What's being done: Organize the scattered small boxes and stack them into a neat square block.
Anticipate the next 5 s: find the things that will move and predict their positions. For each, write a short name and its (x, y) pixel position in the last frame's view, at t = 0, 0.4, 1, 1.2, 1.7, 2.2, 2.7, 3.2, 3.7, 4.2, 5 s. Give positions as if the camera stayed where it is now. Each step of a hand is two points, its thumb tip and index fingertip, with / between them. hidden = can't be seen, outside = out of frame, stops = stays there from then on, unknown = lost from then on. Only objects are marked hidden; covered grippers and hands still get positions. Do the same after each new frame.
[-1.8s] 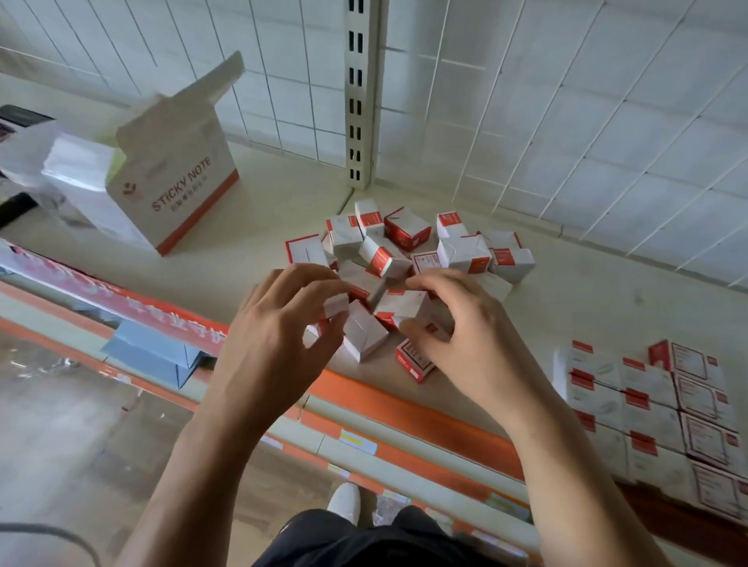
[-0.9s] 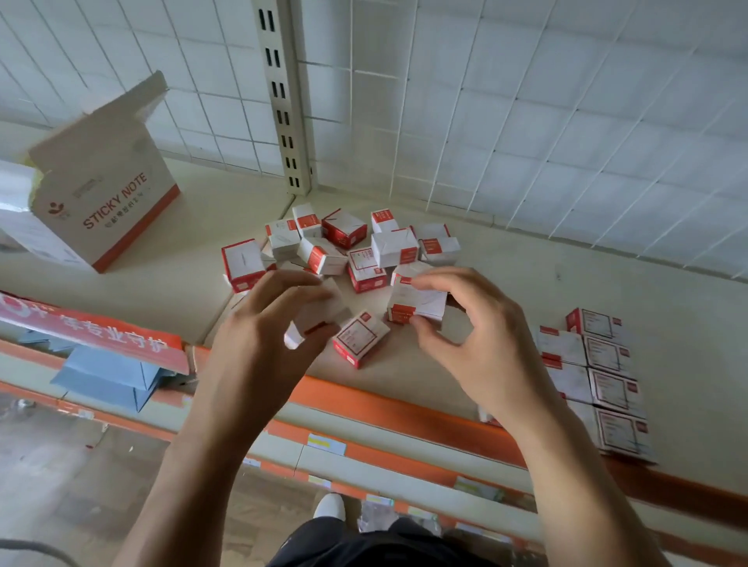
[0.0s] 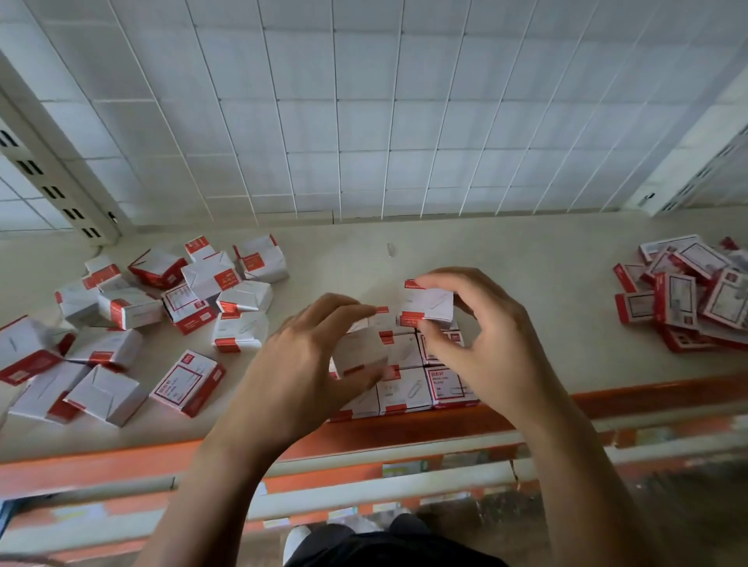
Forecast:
small white paper clip box with red tab: (360, 352) (363, 354) (363, 354) (363, 354) (355, 350) (362, 323) (354, 329) (339, 285) (341, 295) stops
small white paper clip box with red tab: (425, 304) (393, 308) (388, 278) (385, 291) stops
left hand: (392, 367)/(378, 308) (389, 330)/(374, 283) (363, 306)/(361, 269) (357, 313)/(360, 287) (361, 372)/(359, 322) (358, 348)/(351, 300) (345, 358)/(337, 301) (311, 339)/(302, 296) (327, 326)/(320, 301) (375, 333)/(366, 280) (408, 355)/(402, 320)
right hand: (425, 323)/(421, 281) (402, 328)/(399, 295) (393, 295)/(386, 265) (392, 302)/(380, 281) (390, 324)/(380, 314) (384, 341)/(377, 299) (371, 347)/(360, 304) (354, 303)/(345, 273) (355, 302)/(345, 288) (410, 309)/(403, 278) (436, 329)/(430, 297)

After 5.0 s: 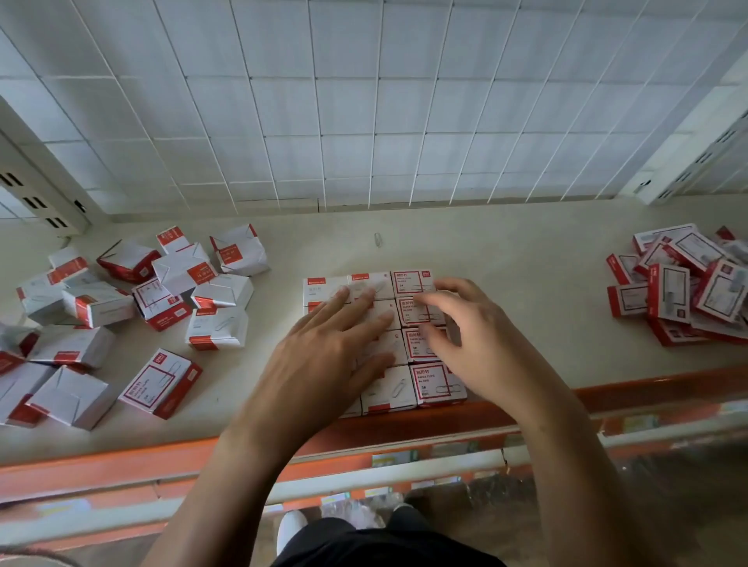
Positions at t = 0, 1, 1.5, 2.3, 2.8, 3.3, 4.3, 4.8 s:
small white paper clip box with red tab: (71, 397) (71, 397) (86, 403) (258, 343) (350, 341) (358, 326) stops
small red and white box with framed label: (159, 383) (159, 383) (158, 384) (330, 304) (413, 294) (416, 251) (408, 258) (408, 258)
left hand: (392, 353)/(388, 316) (59, 421)/(69, 385) (76, 440)/(88, 371) (259, 362)/(275, 322) (364, 359)/(367, 317) (377, 341)/(374, 304) (354, 338)/(353, 306) (351, 351)/(352, 284)
right hand: (422, 325)/(416, 291) (161, 383)/(105, 345) (168, 399)/(120, 366) (321, 332)/(323, 271) (408, 321)/(408, 265) (418, 270)/(407, 233) (376, 335)/(366, 305) (384, 311)/(370, 279)

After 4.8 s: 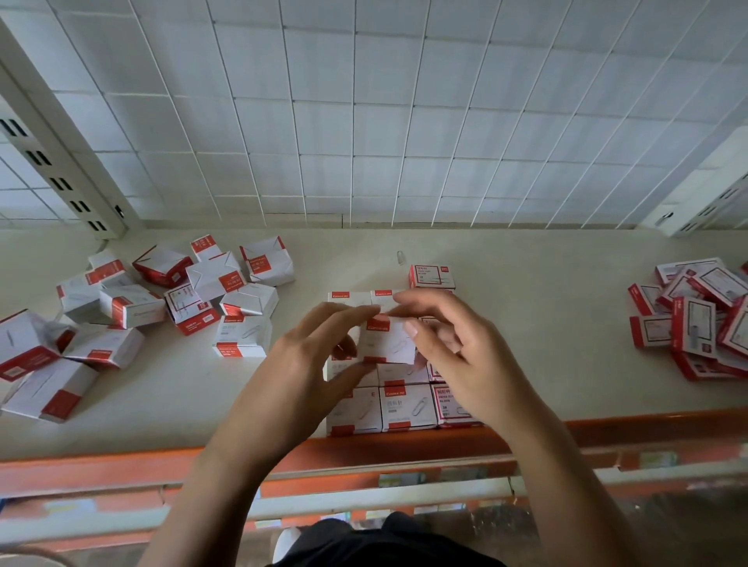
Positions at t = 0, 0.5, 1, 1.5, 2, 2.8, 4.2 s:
small white paper clip box with red tab: (387, 339) (383, 335) (398, 280) (391, 277) stops
small white paper clip box with red tab: (243, 337) (243, 337) (243, 337) (243, 337) (243, 337) (243, 337) (170, 348)
left hand: (377, 366)/(381, 300) (372, 366)/(366, 306) (371, 352)/(358, 288) (377, 325)/(374, 298) (397, 318)/(400, 281) (230, 356)/(231, 329) (160, 379)/(150, 333)
right hand: (411, 328)/(397, 296) (399, 354)/(396, 304) (407, 299)/(400, 270) (400, 283)/(389, 275) (432, 291)/(427, 270) (272, 346)/(261, 319) (213, 288)/(196, 255)

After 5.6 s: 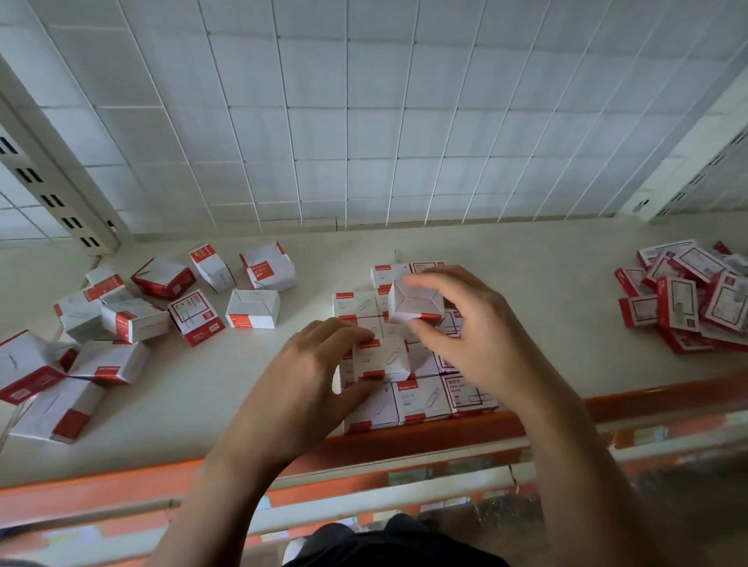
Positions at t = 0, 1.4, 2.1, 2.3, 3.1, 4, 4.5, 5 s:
small white paper clip box with red tab: (381, 359) (382, 360) (382, 360) (382, 360) (382, 360) (380, 355) (398, 281) (393, 268)
small white paper clip box with red tab: (416, 300) (368, 292) (358, 287) (349, 284) (350, 278) stops
left hand: (387, 382)/(373, 333) (377, 337)/(349, 295) (356, 315)/(337, 272) (348, 312)/(323, 274) (333, 307)/(325, 275) (375, 379)/(365, 337) (372, 325)/(361, 278) (363, 317)/(357, 296)
right hand: (413, 323)/(406, 279) (390, 301)/(382, 262) (370, 312)/(368, 273) (367, 301)/(359, 266) (365, 280)/(363, 275) (394, 374)/(387, 344) (408, 297)/(403, 269) (404, 277)/(396, 256)

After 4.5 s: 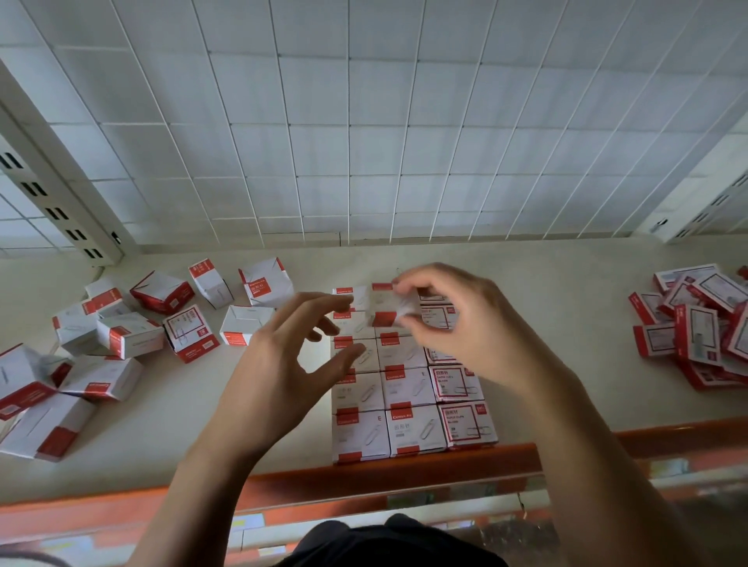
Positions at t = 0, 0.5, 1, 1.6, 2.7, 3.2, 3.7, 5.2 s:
small white paper clip box with red tab: (395, 304) (393, 288) stops
small white paper clip box with red tab: (130, 334) (130, 334) (130, 334) (130, 334) (130, 334) (130, 334) (130, 334) (187, 318)
small red-sided box with white back: (21, 380) (21, 380) (21, 380) (21, 380) (21, 380) (21, 380) (21, 380) (87, 365)
left hand: (364, 352)/(355, 301) (355, 342)/(352, 318) (381, 334)/(376, 293) (379, 337)/(372, 299) (388, 340)/(381, 293) (375, 347)/(366, 306) (200, 393)/(196, 357) (109, 391)/(85, 336)
right hand: (404, 322)/(400, 292) (403, 297)/(395, 276) (426, 308)/(420, 278) (416, 315)/(409, 299) (428, 311)/(413, 287) (424, 306)/(417, 280) (244, 347)/(235, 309) (182, 336)/(165, 296)

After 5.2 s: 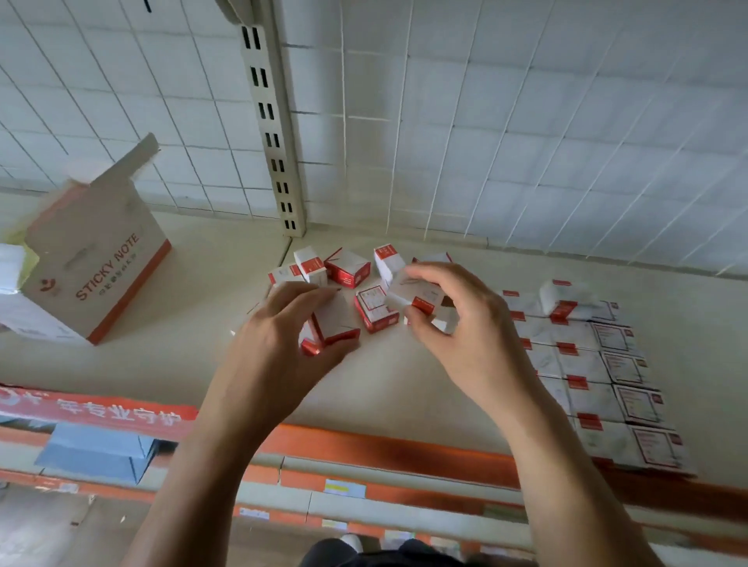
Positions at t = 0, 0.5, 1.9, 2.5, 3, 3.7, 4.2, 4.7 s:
small white paper clip box with red tab: (416, 295) (625, 340) (614, 320) (566, 310) (538, 292) (542, 298) stops
small red-sided box with white back: (333, 319) (564, 375) (587, 388) (587, 388) (587, 388) (587, 388) (590, 378) (608, 369)
left hand: (356, 344)/(332, 294) (587, 409)/(571, 345) (631, 365)/(605, 310) (553, 338)/(560, 284) (534, 325)/(520, 280) (547, 351)/(547, 323) (543, 385)/(561, 347) (587, 379)/(571, 338)
right hand: (410, 310)/(407, 273) (615, 357)/(625, 311) (623, 331)/(629, 299) (587, 329)/(579, 296) (546, 301)/(543, 280) (601, 347)/(578, 317) (589, 407)/(584, 352) (614, 388)/(601, 342)

